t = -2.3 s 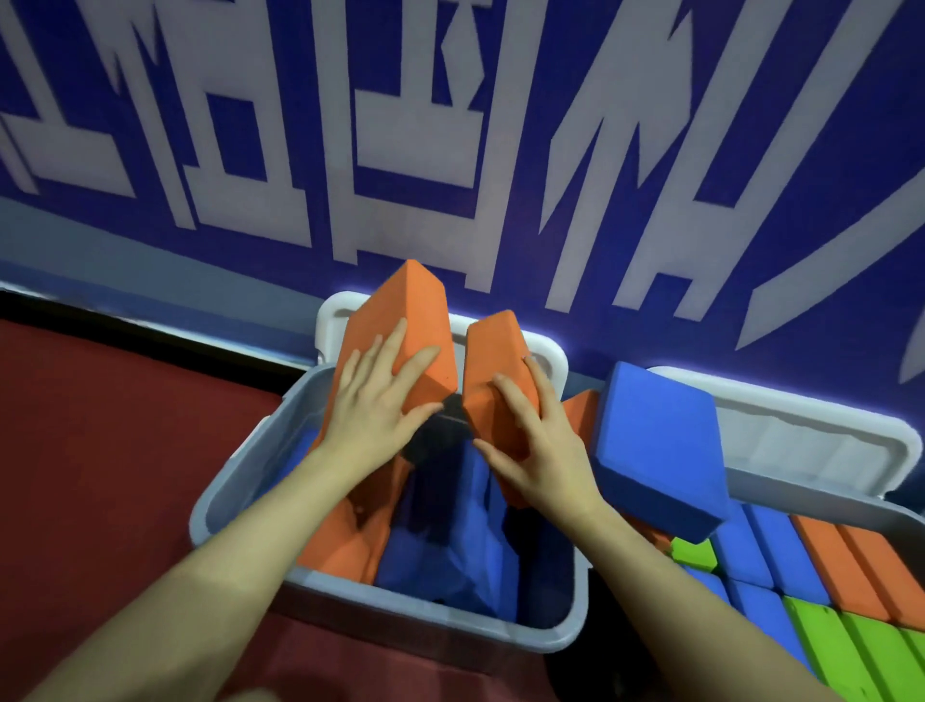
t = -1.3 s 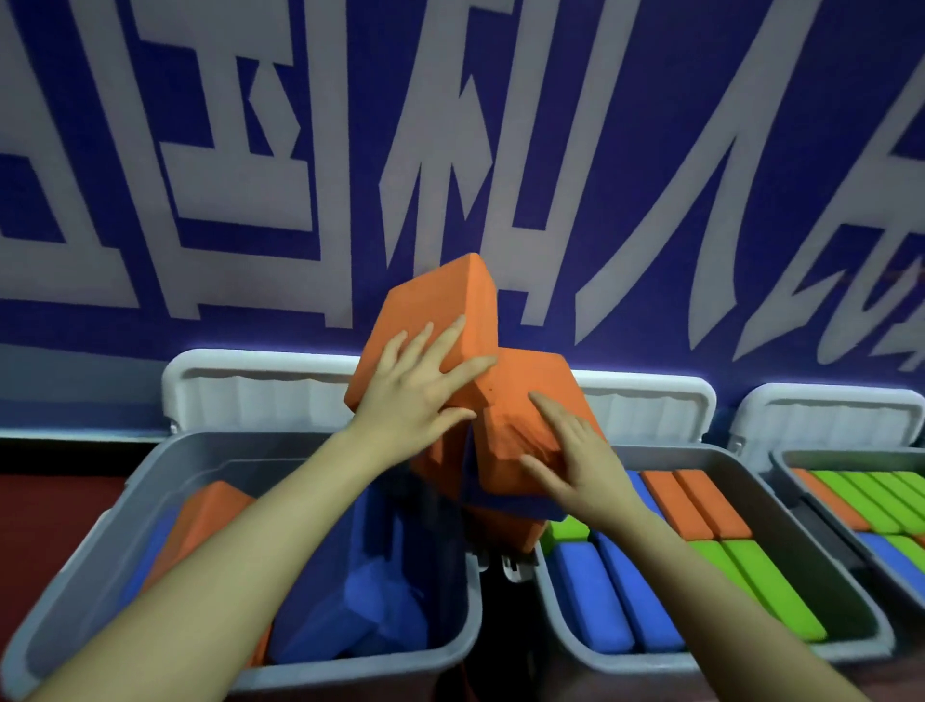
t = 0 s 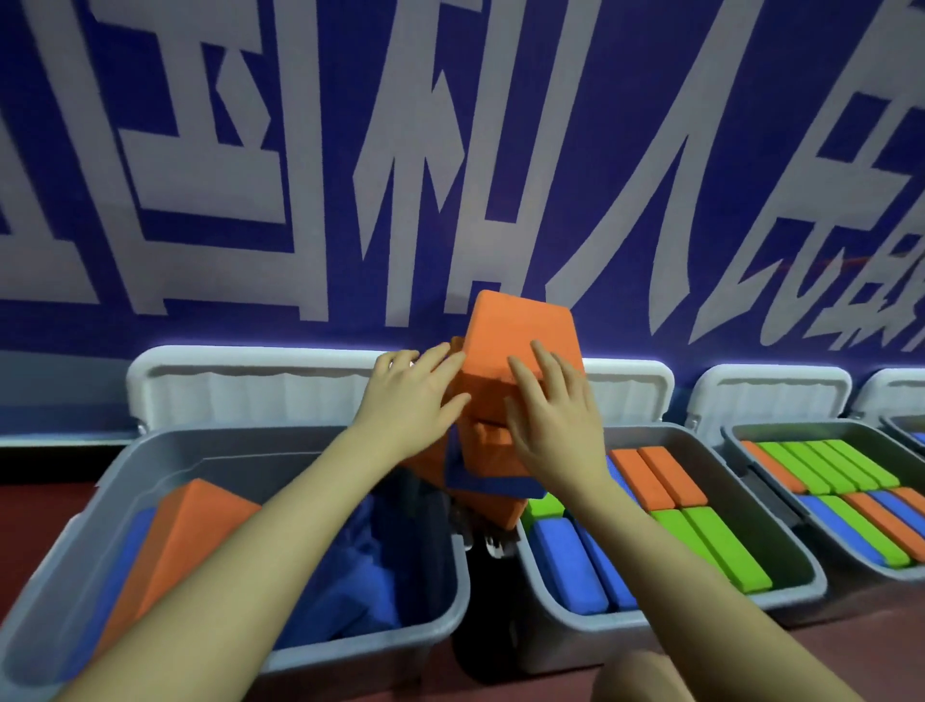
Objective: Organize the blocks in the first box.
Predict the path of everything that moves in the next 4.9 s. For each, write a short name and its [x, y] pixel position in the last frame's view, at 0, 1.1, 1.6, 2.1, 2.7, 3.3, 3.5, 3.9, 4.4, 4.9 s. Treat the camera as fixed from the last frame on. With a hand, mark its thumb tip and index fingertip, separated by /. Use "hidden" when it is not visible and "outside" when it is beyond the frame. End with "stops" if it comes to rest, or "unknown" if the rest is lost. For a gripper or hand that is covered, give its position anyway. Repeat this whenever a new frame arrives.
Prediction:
orange foam block: [520, 352] [500, 387] stops
orange foam block: [176, 550] [209, 565] [199, 556] [185, 546] [184, 487] [314, 223] [404, 178] [516, 198] [540, 255] [533, 242]
blue foam block: [340, 579] [312, 541] [287, 534] [283, 529] [275, 488] [373, 266] [456, 238] [493, 319] [504, 344] [539, 340]
left hand: [469, 387]/[463, 337] [199, 614]/[159, 551] [226, 566]/[209, 511] [191, 606]/[197, 537] [197, 551]/[199, 496] [314, 309]/[309, 256] [390, 273]/[392, 219] [464, 298]/[490, 243] [499, 325]/[539, 225] [344, 281]/[353, 238]
right hand: [509, 399]/[513, 364] [275, 608]/[284, 535] [269, 614]/[274, 530] [247, 580]/[270, 526] [246, 539]/[264, 484] [342, 292]/[365, 222] [433, 260]/[468, 193] [515, 323]/[542, 290] [541, 319]/[569, 275] [402, 293]/[411, 249]

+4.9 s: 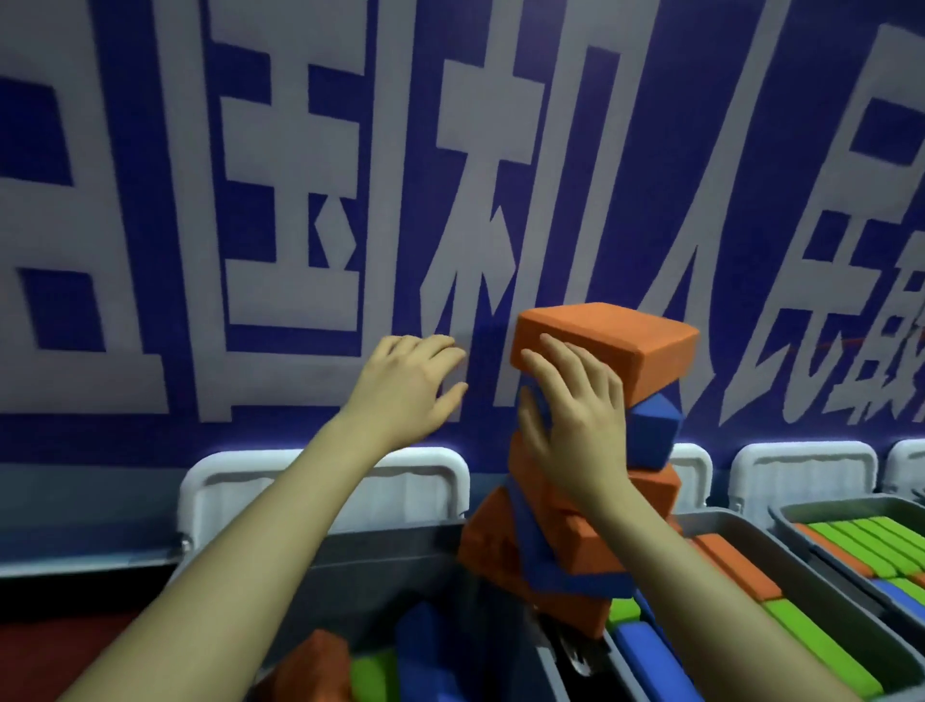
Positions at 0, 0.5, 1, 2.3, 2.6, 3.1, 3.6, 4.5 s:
blue foam block: [629, 427] [553, 400] stops
blue foam block: [191, 701] [191, 701] outside [217, 670] [215, 680] [214, 663] [226, 659] [213, 657]
orange foam block: [311, 669] [311, 669] outside outside outside [242, 640] [246, 638] [256, 634]
left hand: [462, 382]/[464, 343] [258, 595]/[257, 573] [245, 671]/[228, 615] [245, 678]/[224, 641] [245, 687]/[232, 622] [236, 693]/[242, 604] outside/[262, 595] [225, 693]/[228, 605]
right hand: [528, 390]/[529, 351] [308, 614]/[313, 590] [292, 678]/[314, 614] [287, 659]/[308, 598] outside/[282, 636] [266, 695]/[271, 621] [270, 699]/[283, 601] outside/[253, 629]

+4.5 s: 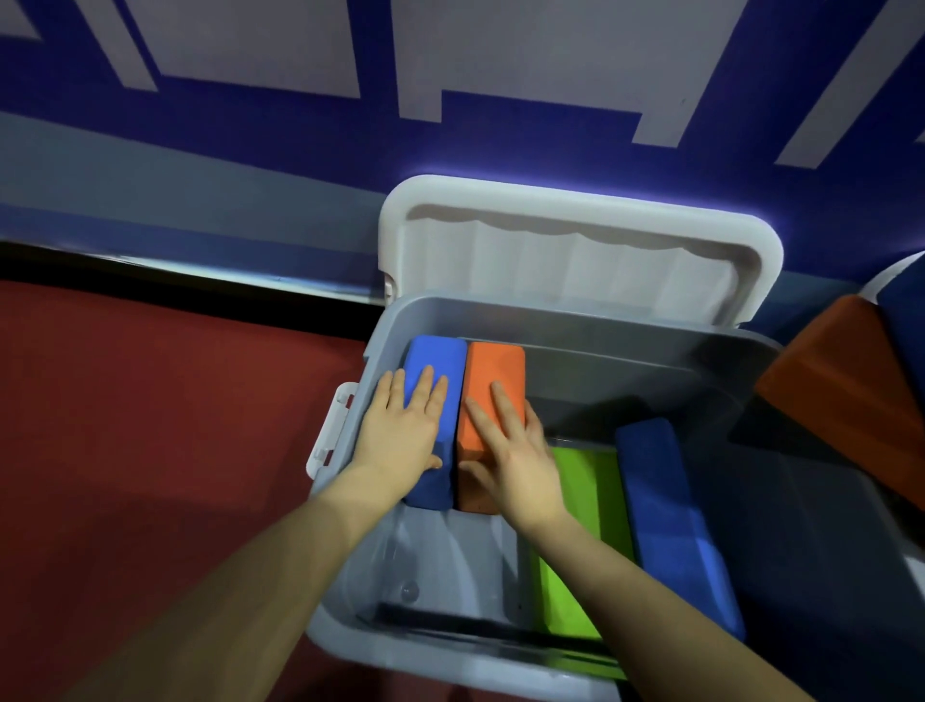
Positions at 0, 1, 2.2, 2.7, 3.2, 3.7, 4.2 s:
orange foam block: [491, 417] [532, 414] stops
blue foam block: [675, 521] [675, 521] [678, 506] [664, 457] [622, 498] [598, 479] [566, 510]
left hand: [442, 449]/[442, 365] [534, 480]/[543, 404] [649, 523]/[658, 469] [648, 437]/[637, 397] [605, 421]/[593, 382] [568, 406]/[573, 355] [545, 344]/[561, 293]
right hand: [463, 469]/[469, 397] [578, 519]/[578, 449] [675, 542]/[679, 466] [670, 476]/[709, 394] [606, 543]/[647, 426] [555, 523]/[607, 422] [547, 487]/[595, 374]

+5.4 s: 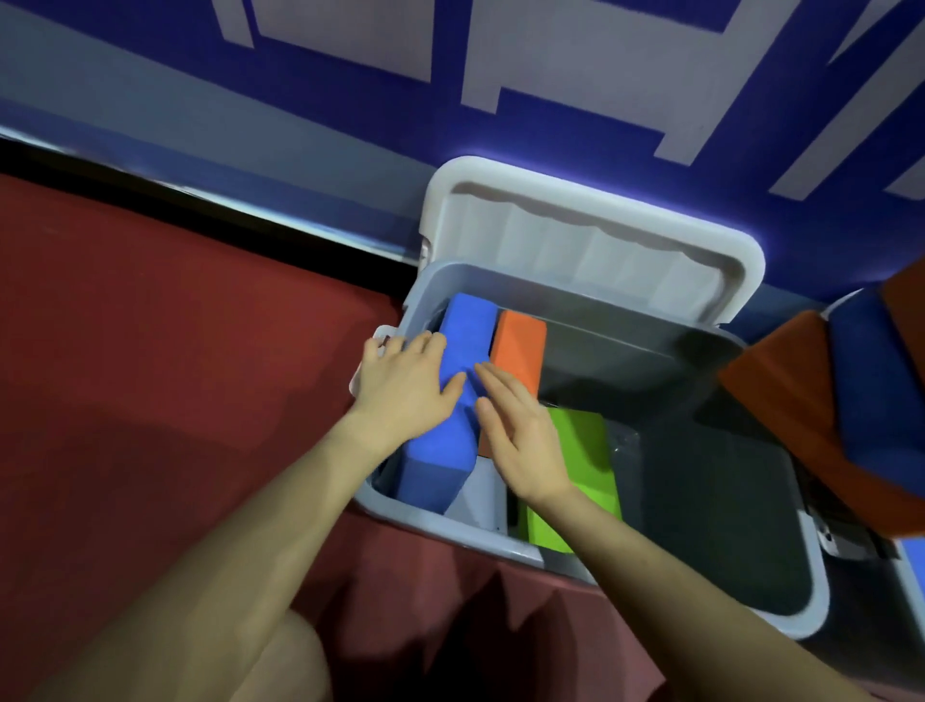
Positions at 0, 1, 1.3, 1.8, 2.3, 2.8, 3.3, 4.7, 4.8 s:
green foam block: [575, 478] [575, 478] [575, 478] [575, 478] [575, 478] [575, 478] [566, 484] [591, 489] [593, 491]
left hand: [460, 368]/[437, 345] [474, 429]/[455, 390] [465, 427]/[448, 386] [477, 414]/[458, 372] [465, 423]/[446, 380] [470, 420]/[471, 376] [494, 414]/[491, 381] [500, 427]/[485, 403] [527, 453]/[511, 426]
right hand: [478, 397]/[473, 367] [472, 363]/[472, 333] [466, 357]/[470, 327] [472, 352]/[475, 321] [479, 351]/[479, 326] [502, 333]/[490, 322] [536, 436]/[541, 406] [567, 472]/[575, 440] [573, 468]/[576, 436]

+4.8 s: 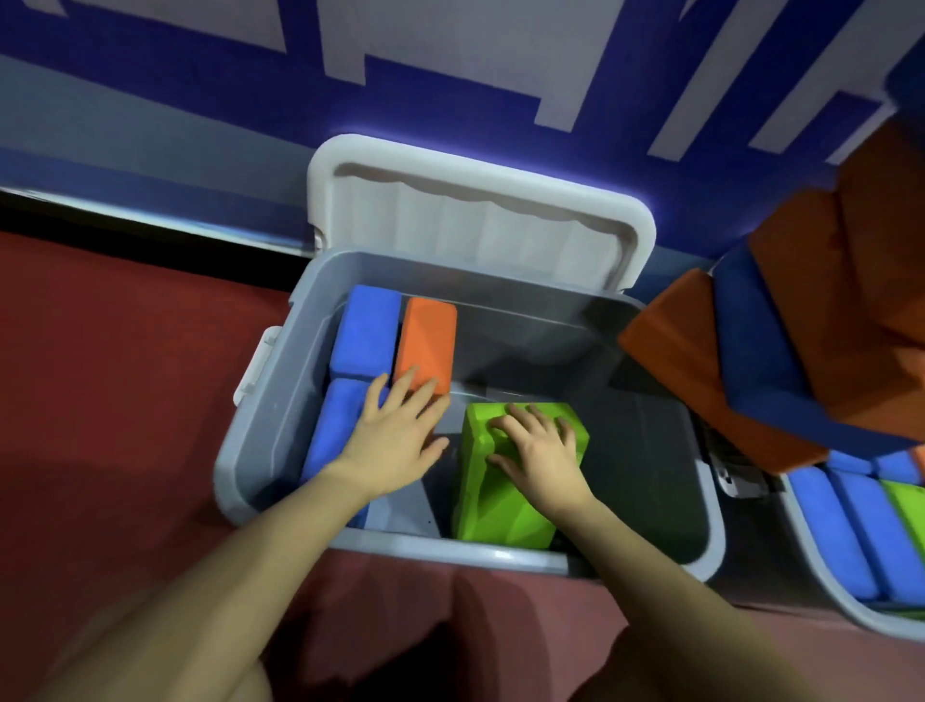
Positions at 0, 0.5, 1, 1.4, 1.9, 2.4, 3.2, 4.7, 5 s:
green foam block: [516, 472] [521, 482] [525, 487] [521, 463] [503, 436] [433, 433] [414, 450] [403, 444] [403, 444]
left hand: [439, 444]/[426, 417] [484, 472]/[476, 453] [491, 479]/[499, 423] [489, 408]/[499, 360] [485, 348]/[496, 296] [438, 342]/[446, 303] [375, 414]/[380, 372] [355, 408]/[350, 380] [358, 402]/[355, 375]
right hand: [492, 452]/[493, 419] [541, 481]/[525, 425] [538, 495]/[523, 434] [516, 465]/[512, 423] [494, 425]/[503, 357] [419, 428]/[444, 348] [385, 452]/[416, 402] [386, 384]/[390, 345] [387, 382]/[390, 344]

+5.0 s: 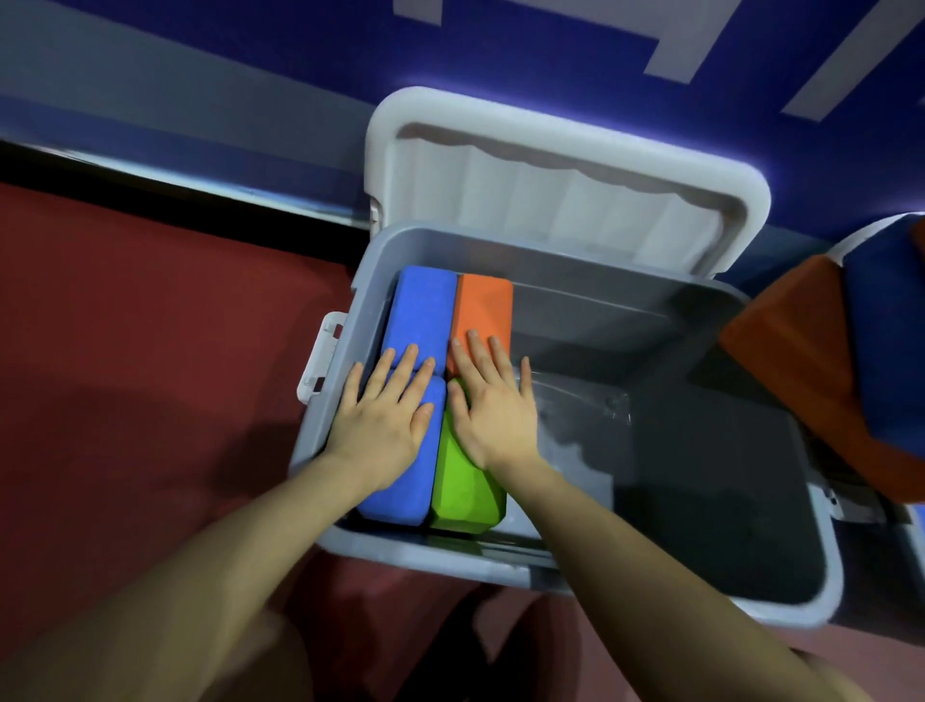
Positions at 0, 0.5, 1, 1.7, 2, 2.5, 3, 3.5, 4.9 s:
orange foam block: outside outside outside hidden hidden outside outside [442, 234] [600, 340]
blue foam block: hidden hidden hidden hidden hidden outside hidden [783, 228] [780, 414]
left hand: [424, 401]/[417, 367] [451, 386]/[443, 334] outside unknown
right hand: [456, 379]/[456, 335] [530, 370]/[532, 318] outside unknown

